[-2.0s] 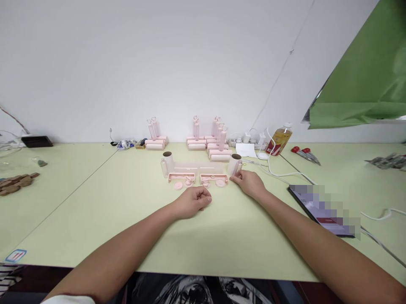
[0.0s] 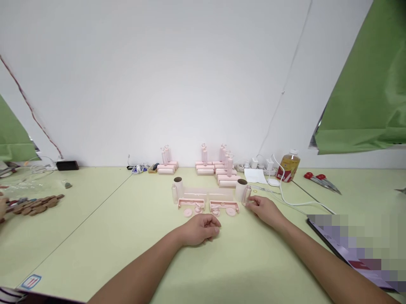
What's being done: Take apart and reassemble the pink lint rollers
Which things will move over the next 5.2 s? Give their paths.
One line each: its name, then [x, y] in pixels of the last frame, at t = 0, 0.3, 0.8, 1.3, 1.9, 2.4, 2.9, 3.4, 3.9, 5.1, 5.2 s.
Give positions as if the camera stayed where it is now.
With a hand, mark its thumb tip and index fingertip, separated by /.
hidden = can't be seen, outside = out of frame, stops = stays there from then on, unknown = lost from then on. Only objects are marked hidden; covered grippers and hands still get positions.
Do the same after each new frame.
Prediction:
white lint paper roll: [240, 189] [240, 189] [240, 189] [240, 189] [240, 189] [241, 190] [238, 172] [200, 198] [225, 233] stops
left hand: [221, 232]/[218, 231] [218, 233]/[216, 233] [212, 261]/[209, 264] [202, 259]/[200, 264] [236, 264]/[234, 261] [238, 250]/[236, 250] [240, 249]/[238, 247] [212, 203]/[212, 203] [230, 254]/[225, 240] stops
right hand: [247, 204]/[246, 202] [248, 204]/[246, 202] [248, 204]/[246, 202] [248, 203]/[247, 201] [248, 204]/[246, 197] [238, 185]/[240, 185] [245, 168]/[246, 172] [227, 210]/[224, 210] [231, 231]/[224, 222] [230, 232]/[230, 227] [230, 231]/[232, 227]

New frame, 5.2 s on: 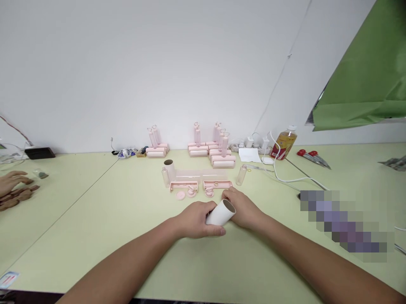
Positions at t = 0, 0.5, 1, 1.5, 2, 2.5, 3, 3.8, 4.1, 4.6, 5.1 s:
white lint paper roll: [221, 214] [219, 211] [217, 210] [216, 210] [216, 210] [215, 211] [216, 211] [217, 210] [214, 214] [219, 223] [219, 221]
pink round end cap: hidden [228, 189] [223, 197] [223, 198] [221, 198] [221, 199] [221, 199] [225, 198] [226, 205] [230, 216] [228, 212]
left hand: [225, 234]/[218, 220] [225, 230]/[217, 216] [225, 227]/[219, 213] [225, 228]/[220, 212] [225, 227]/[219, 212] [225, 227]/[219, 213] [225, 228]/[219, 213] [225, 226]/[218, 213] [224, 225]/[220, 213] [226, 244]/[218, 227] [226, 240]/[223, 224]
right hand: [224, 210]/[225, 207] [229, 190]/[234, 195] [228, 202]/[226, 199] [227, 202]/[223, 199] [226, 203]/[221, 199] [226, 203]/[220, 200] [226, 203]/[220, 200] [235, 200]/[250, 173] [219, 226]/[212, 188] [225, 194]/[217, 185] [214, 201]/[206, 190]

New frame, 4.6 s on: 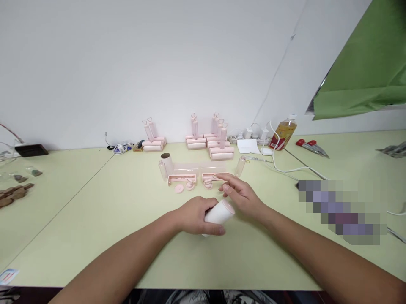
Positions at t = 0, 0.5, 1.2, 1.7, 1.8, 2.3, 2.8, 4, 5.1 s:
white lint paper roll: [218, 215] [218, 212] [218, 212] [201, 187] [201, 187] [209, 189] [206, 185] [210, 188] [213, 198]
pink round end cap: [228, 208] [227, 203] [227, 202] [196, 180] [194, 180] [193, 181] [188, 184] hidden hidden
pink round end cap: [208, 186] [208, 186] [208, 186] hidden hidden hidden hidden [228, 179] [220, 188]
small pink handle cap with loop: [208, 182] [210, 182] [227, 186] hidden hidden hidden hidden hidden hidden
left hand: [225, 235]/[217, 219] [225, 231]/[222, 215] [225, 229]/[218, 214] [209, 193]/[203, 186] [209, 192]/[202, 185] [209, 191]/[199, 174] [203, 183]/[193, 179] [209, 189]/[206, 187] [221, 212]/[219, 196]
right hand: [224, 185]/[215, 177] [213, 193]/[205, 183] [223, 189]/[215, 182] [216, 202]/[212, 201] [215, 201]/[213, 199] [221, 201]/[222, 201] [223, 201]/[225, 200] [229, 185]/[233, 187] [224, 192]/[221, 187]

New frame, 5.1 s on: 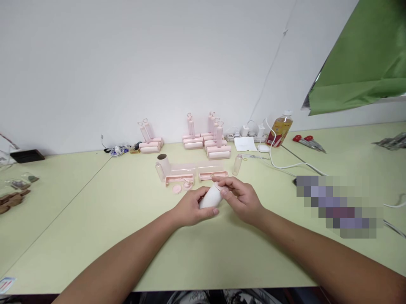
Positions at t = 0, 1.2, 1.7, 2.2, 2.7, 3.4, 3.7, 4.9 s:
white lint paper roll: [210, 198] [203, 194] [204, 195] [204, 196] [202, 194] [197, 188] stops
pink round end cap: [217, 187] [204, 176] [206, 177] [206, 178] [204, 176] [197, 171] stops
pink roller frame: [213, 176] [213, 176] [213, 176] [213, 176] [215, 177] [216, 191] [220, 187] [216, 193]
left hand: [219, 211]/[217, 195] [210, 194]/[202, 173] [211, 195]/[204, 175] [212, 196]/[204, 175] [209, 194]/[201, 173] [202, 185]/[194, 169] [205, 187]/[197, 171] [206, 188]/[197, 170]
right hand: [221, 191]/[218, 186] [224, 179]/[222, 174] [225, 186]/[222, 186] [235, 179]/[233, 176] [227, 184]/[224, 181] [228, 178]/[222, 174] [226, 183]/[221, 177] [237, 178]/[230, 172]

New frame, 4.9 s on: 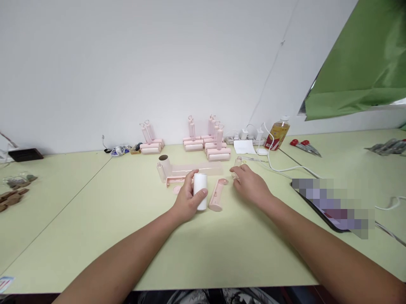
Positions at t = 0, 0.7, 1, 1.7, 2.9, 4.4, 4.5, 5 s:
white lint paper roll: [200, 191] [199, 190] [202, 192] [203, 195] [205, 198] [208, 204] stops
pink round end cap: [200, 174] [199, 173] [203, 176] [207, 178] [212, 182] [218, 206] stops
pink roller frame: [217, 194] [212, 211] [211, 211] [216, 211] [216, 211] [223, 209] stops
left hand: [207, 189]/[198, 172] [205, 183]/[200, 173] [207, 188]/[204, 177] [209, 191]/[208, 179] [212, 196]/[210, 179] [223, 216]/[216, 202] [222, 216]/[213, 202] [220, 223]/[210, 204]
right hand: [237, 180]/[231, 174] [225, 196]/[217, 196] [224, 199]/[214, 197] [216, 192]/[220, 199] [216, 187]/[218, 201] [217, 210]/[220, 214] [215, 212]/[217, 213] [215, 215]/[221, 213]

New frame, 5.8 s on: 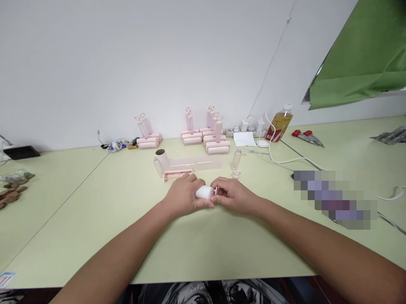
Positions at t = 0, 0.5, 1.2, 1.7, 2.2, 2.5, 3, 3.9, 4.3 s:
white lint paper roll: [202, 193] [202, 191] [202, 191] [202, 191] [203, 187] [202, 186] [200, 184] [201, 183] [205, 188]
pink roller frame: [216, 193] [217, 190] [217, 190] [216, 190] [210, 197] [207, 196] [207, 191] [207, 191] [213, 194]
translucent pink handle: [236, 160] [236, 160] [236, 160] [236, 160] [236, 160] [236, 160] [236, 160] [236, 158] [228, 164]
left hand: [215, 206]/[202, 192] [215, 200]/[205, 189] [214, 199]/[205, 189] [214, 198]/[206, 189] [211, 192]/[205, 182] [209, 189]/[205, 181] [212, 192]/[207, 182] [211, 190]/[206, 181] [210, 196]/[206, 184]
right hand: [211, 199]/[213, 196] [210, 199]/[206, 188] [209, 196]/[205, 190] [210, 195]/[206, 190] [212, 187]/[209, 175] [214, 190]/[210, 172] [236, 165]/[234, 160] [230, 165]/[234, 161] [224, 171]/[228, 171]

